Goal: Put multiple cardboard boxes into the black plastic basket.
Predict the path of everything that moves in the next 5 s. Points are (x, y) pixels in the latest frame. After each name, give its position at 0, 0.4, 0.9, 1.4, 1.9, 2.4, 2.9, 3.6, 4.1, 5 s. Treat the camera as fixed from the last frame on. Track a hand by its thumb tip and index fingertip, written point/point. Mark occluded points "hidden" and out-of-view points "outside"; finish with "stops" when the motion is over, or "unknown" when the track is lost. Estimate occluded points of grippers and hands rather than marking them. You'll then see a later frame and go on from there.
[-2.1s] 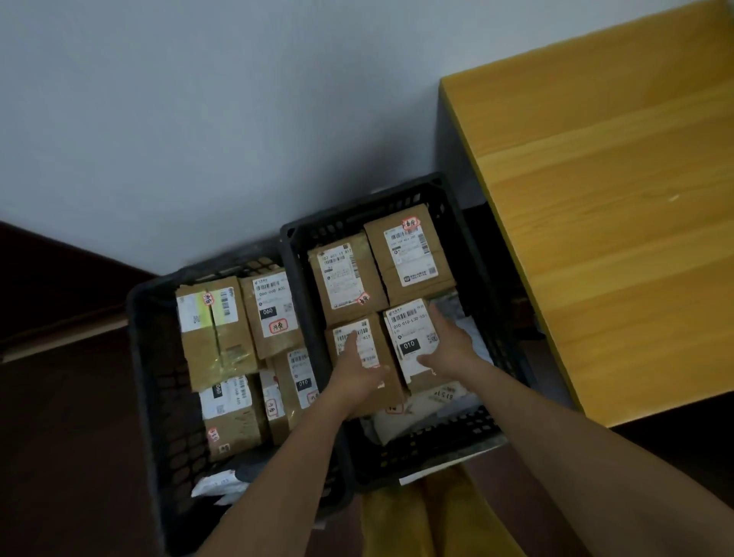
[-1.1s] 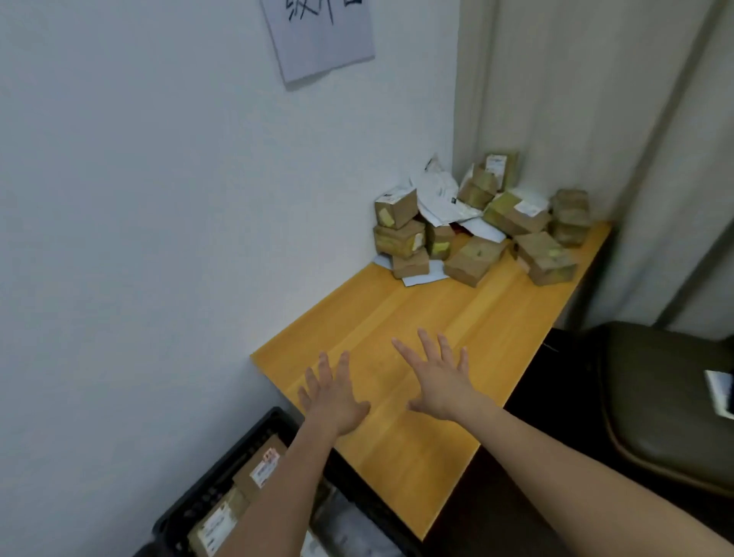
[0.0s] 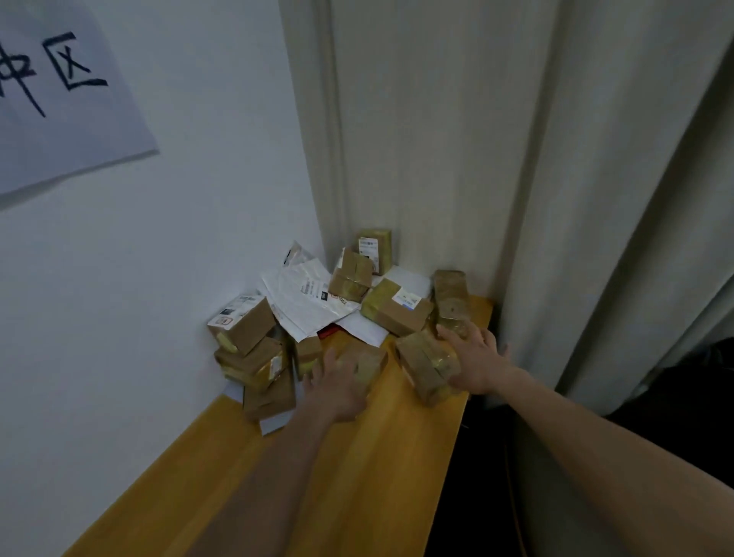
tape-wrapped cardboard box with 010 label: (427, 365) (427, 365) (426, 364) (426, 369) (354, 311) (283, 240) (291, 257) (276, 251) (286, 301) (184, 353)
left hand: (367, 395)/(353, 346) (366, 388)/(342, 351) (348, 366)/(328, 341) (340, 376)/(321, 363) (320, 308)/(320, 326) (280, 252)/(277, 247) (278, 261)/(262, 239) (261, 265)/(215, 248) (270, 293)/(232, 266) (172, 402)/(164, 403)
right hand: (444, 378)/(438, 321) (427, 375)/(422, 327) (411, 372)/(422, 331) (409, 373)/(422, 341) (356, 274)/(349, 297) (318, 223)/(299, 233) (303, 226)/(300, 223) (315, 232)/(310, 223) (279, 274)/(247, 251) (238, 339)/(229, 316)

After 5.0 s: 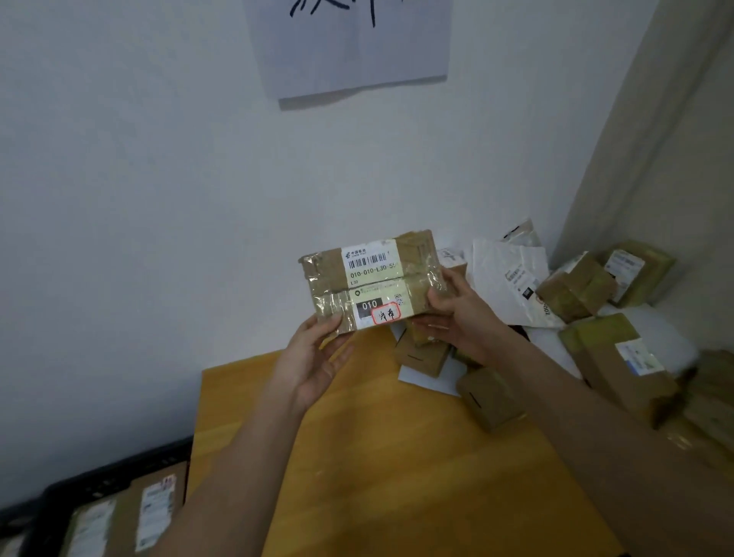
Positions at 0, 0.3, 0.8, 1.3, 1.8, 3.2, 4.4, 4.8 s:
tape-wrapped cardboard box with 010 label: (374, 281) (313, 321) outside outside outside outside outside outside
left hand: (345, 319)/(341, 315) (284, 360)/(285, 356) outside outside outside outside outside outside
right hand: (421, 297)/(425, 270) (365, 322)/(366, 311) (192, 501)/(199, 471) outside outside outside outside outside

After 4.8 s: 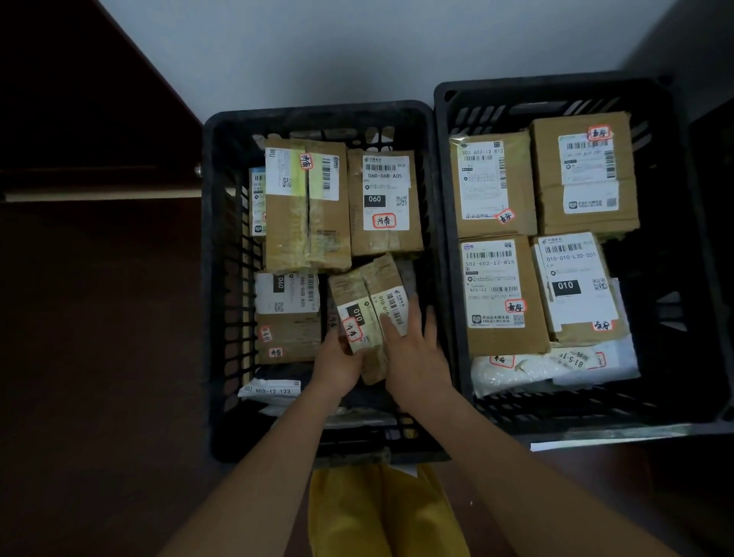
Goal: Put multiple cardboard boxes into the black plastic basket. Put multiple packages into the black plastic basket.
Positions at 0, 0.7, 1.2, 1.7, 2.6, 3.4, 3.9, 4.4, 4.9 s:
tape-wrapped cardboard box with 010 label: (372, 312) (385, 318) (393, 308) (386, 312) hidden hidden hidden hidden hidden
left hand: (369, 348)/(361, 328) (364, 346)/(362, 313) (359, 350)/(363, 305) (300, 366)/(296, 302) unknown
right hand: (389, 367)/(384, 310) (378, 375)/(402, 326) (392, 375)/(392, 316) (380, 386)/(365, 307) unknown

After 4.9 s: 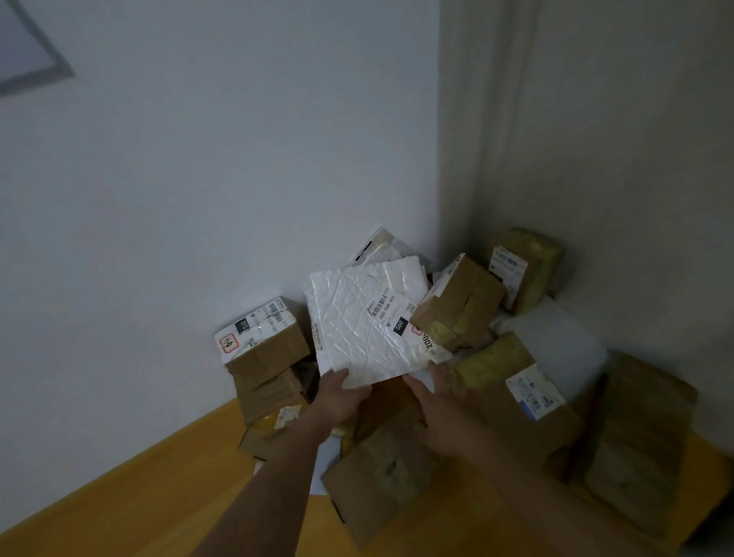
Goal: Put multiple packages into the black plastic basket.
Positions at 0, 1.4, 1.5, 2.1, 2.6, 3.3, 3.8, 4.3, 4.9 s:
white padded mailer with 060 label: (373, 320) (302, 306) (323, 263) (312, 175) (195, 137) (226, 391) (173, 536) outside outside
left hand: (368, 380)/(342, 367) (132, 266)/(148, 234) (121, 257)/(33, 161) (126, 291)/(143, 266) (90, 304)/(108, 274) (82, 447)/(90, 430) outside outside outside
right hand: (422, 417)/(406, 369) (370, 309)/(365, 316) (377, 288)/(371, 293) (384, 217)/(373, 216) (316, 236)/(353, 217) (305, 402)/(310, 383) (227, 540)/(246, 443) outside outside

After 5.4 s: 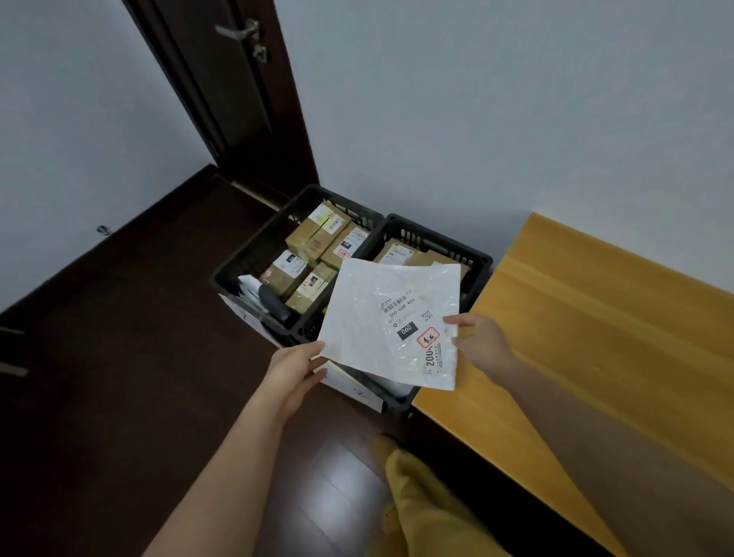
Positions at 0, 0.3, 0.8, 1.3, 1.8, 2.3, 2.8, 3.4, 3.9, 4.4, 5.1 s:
white padded mailer with 060 label: (393, 323) (354, 263) (354, 226) (350, 256) (365, 284) (370, 282) (395, 249) (403, 251) stops
left hand: (324, 346)/(326, 347) (296, 299)/(288, 296) (306, 255)/(308, 252) (315, 273)/(329, 270) (327, 312)/(331, 308) (331, 304)/(335, 298) (361, 284)/(364, 268) (376, 293)/(380, 282) (376, 294)/(384, 273) (388, 262)/(403, 234) (532, 318)/(574, 259)
right hand: (457, 339)/(444, 320) (415, 293)/(409, 281) (409, 264)/(405, 256) (398, 308)/(402, 300) (406, 351)/(410, 342) (408, 339)/(413, 334) (415, 298)/(433, 287) (410, 317)/(415, 292) (408, 317)/(417, 285) (419, 284)/(442, 246) (568, 347)/(665, 331)

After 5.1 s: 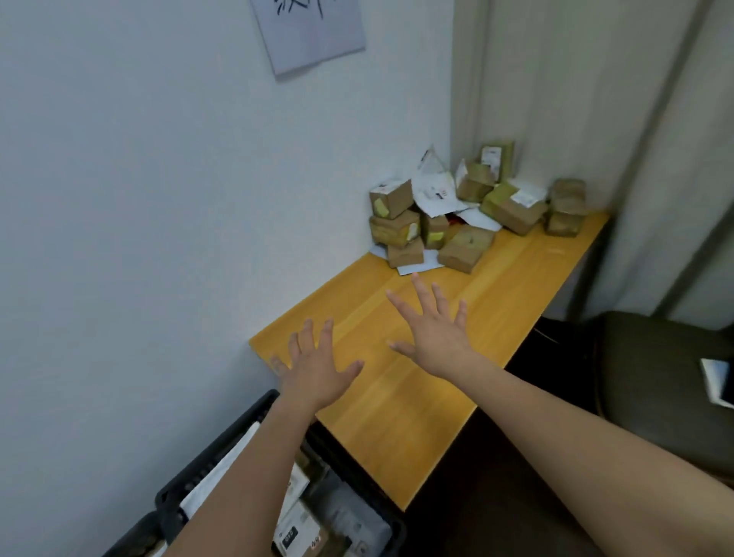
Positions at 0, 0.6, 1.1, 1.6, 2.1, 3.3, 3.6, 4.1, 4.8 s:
flat cardboard box with 060 label: (466, 247) (466, 247) (466, 247) (466, 247) (467, 244) (468, 191) (449, 167) (424, 125) (426, 118)
left hand: (363, 355)/(327, 315) (548, 242)/(513, 220) (500, 222)/(479, 213) (472, 235)/(456, 222) (478, 251)/(454, 240) (471, 186)/(470, 200) (450, 170)/(449, 173) (428, 127)/(419, 138) (422, 108)/(409, 96)
right hand: (389, 339)/(390, 287) (593, 230)/(596, 200) (543, 215)/(544, 197) (507, 213)/(505, 197) (487, 236)/(480, 232) (485, 191)/(476, 210) (465, 165)/(452, 178) (442, 106)/(429, 103) (447, 85)/(437, 65)

